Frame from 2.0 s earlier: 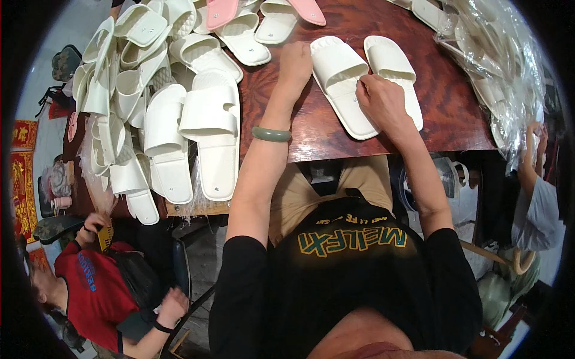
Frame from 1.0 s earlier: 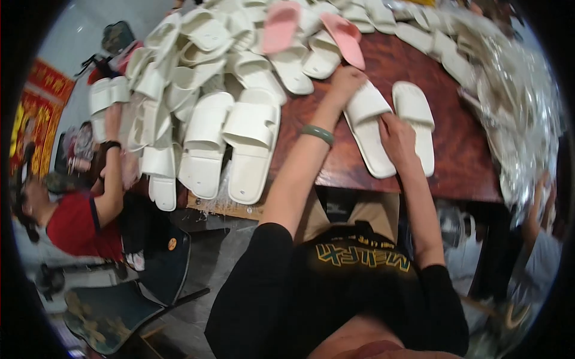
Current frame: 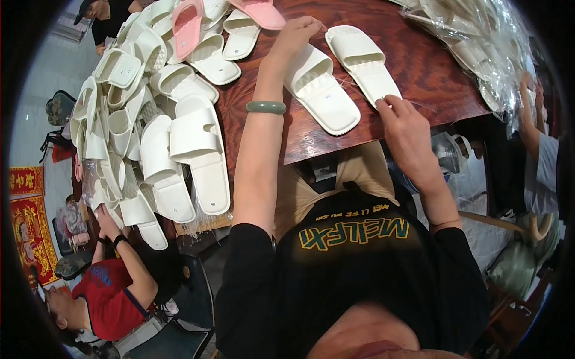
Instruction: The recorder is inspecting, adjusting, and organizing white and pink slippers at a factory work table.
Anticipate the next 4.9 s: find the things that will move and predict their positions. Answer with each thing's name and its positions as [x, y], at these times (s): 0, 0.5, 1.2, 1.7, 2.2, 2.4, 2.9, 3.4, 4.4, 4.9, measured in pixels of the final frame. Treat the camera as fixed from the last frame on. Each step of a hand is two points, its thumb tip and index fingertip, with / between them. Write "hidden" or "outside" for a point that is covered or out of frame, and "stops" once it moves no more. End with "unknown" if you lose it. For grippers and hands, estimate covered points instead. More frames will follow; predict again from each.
left hand: [319, 23]/[325, 28] [328, 29]/[332, 36] [327, 21]/[334, 27] [319, 24]/[322, 30] [323, 25]/[323, 33] [318, 20]/[317, 29] [303, 13]/[307, 20] [283, 29]/[295, 28] [296, 38]/[299, 38] [300, 39]/[304, 40]
right hand: [389, 118]/[383, 105] [370, 107]/[364, 99] [368, 73]/[363, 67] [367, 71]/[363, 64] unknown

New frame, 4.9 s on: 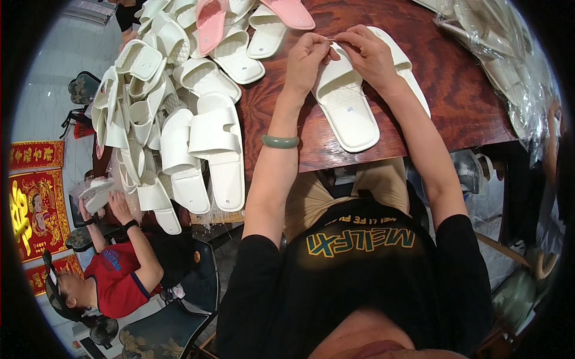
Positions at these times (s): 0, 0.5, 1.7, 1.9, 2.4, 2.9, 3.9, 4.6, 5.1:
left hand: [326, 42]/[330, 43] [329, 41]/[333, 45] [319, 43]/[323, 47] [318, 44]/[323, 47] [329, 44]/[333, 47] [332, 43]/[335, 46] [297, 35]/[303, 38] [302, 33]/[308, 38] [303, 35]/[308, 39]
right hand: [343, 42]/[339, 37] [343, 42]/[342, 38] [338, 46]/[337, 44] [337, 47]/[335, 44] [344, 46]/[340, 40] [345, 43]/[342, 38] [416, 103]/[397, 85] [503, 142]/[502, 126] [518, 150]/[522, 139]

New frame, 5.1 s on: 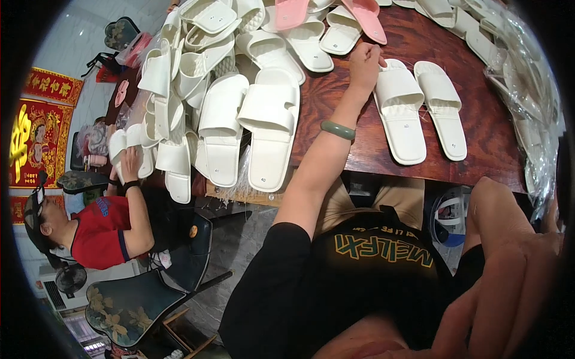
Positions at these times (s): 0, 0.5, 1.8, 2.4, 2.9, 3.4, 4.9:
white slide slipper: [400, 109] [400, 109] [381, 90] [355, 45] outside [265, 9] [264, 7]
white slide slipper: [441, 108] [441, 108] [423, 107] [402, 69] outside [311, 4] [321, 32]
left hand: [379, 46]/[382, 52] [342, 29]/[344, 28] [409, 93]/[398, 96] [385, 51]/[371, 55] outside [291, 1]/[287, 6] [415, 86]/[404, 93]
right hand: [530, 200]/[535, 192] [534, 179]/[528, 170] [455, 132]/[458, 122] [455, 134]/[458, 124] [455, 130]/[458, 120] [455, 128]/[457, 119] [450, 131]/[454, 123]

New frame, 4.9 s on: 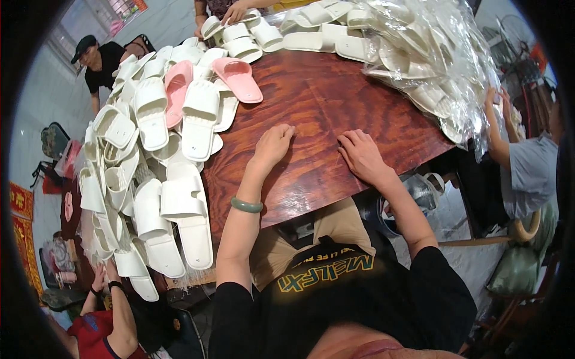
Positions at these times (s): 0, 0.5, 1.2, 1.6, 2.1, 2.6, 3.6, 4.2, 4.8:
white slide slipper with size marks: [312, 39] [312, 39] [312, 39] [289, 37] [309, 57] [309, 76] [311, 125] [264, 166] [273, 155]
white slide slipper with size marks: [358, 48] [358, 48] [358, 48] [358, 48] [357, 91] [353, 137] [377, 145] [313, 146] [314, 137]
left hand: [294, 128]/[288, 137] [290, 127]/[286, 133] [292, 126]/[289, 133] [295, 125]/[295, 131] [303, 121]/[304, 127] [264, 111]/[270, 115] [281, 152]/[270, 146] [274, 180]/[286, 189] [296, 173]/[301, 176]
right hand: [342, 148]/[342, 139] [316, 69]/[310, 56] [323, 61]/[325, 60] [299, 49]/[305, 46] [339, 54]/[341, 56] [373, 107]/[378, 116] [390, 111]/[388, 119] [305, 110]/[299, 112] [346, 217]/[342, 211]

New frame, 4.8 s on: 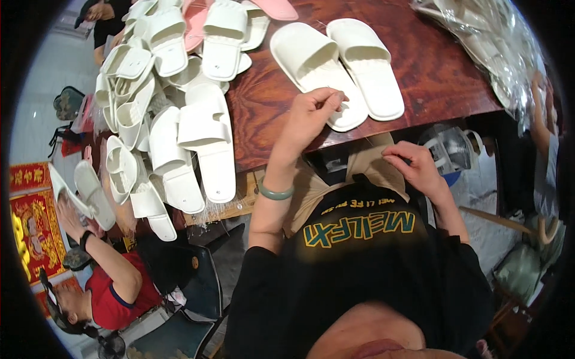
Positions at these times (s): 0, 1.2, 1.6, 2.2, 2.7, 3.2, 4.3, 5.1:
white slide slipper with size marks: [317, 72] [319, 77] [322, 80] [325, 87] [328, 85] [329, 94] stops
left hand: [341, 97]/[346, 101] [279, 34]/[282, 35] [279, 37]/[281, 37] [310, 29]/[302, 28] [308, 17]/[307, 17] [341, 25]/[340, 29] [336, 23]/[339, 28] [334, 21]/[336, 23]
right hand: [391, 156]/[388, 149] [348, 61]/[354, 61] [335, 65]/[341, 63] [333, 66]/[337, 69] [390, 95]/[388, 90] [372, 121]/[374, 113] [366, 65]/[362, 59] [363, 64]/[359, 58]

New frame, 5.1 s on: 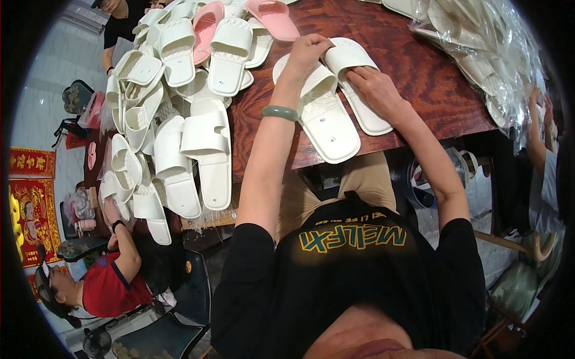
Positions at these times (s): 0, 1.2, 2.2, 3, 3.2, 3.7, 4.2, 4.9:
left hand: [331, 42]/[333, 44] [308, 35]/[312, 35] [317, 33]/[320, 38] stops
right hand: [357, 84]/[353, 78] [327, 38]/[327, 34] [329, 38]/[329, 33] [329, 41]/[329, 36] [330, 40]/[330, 35] stops

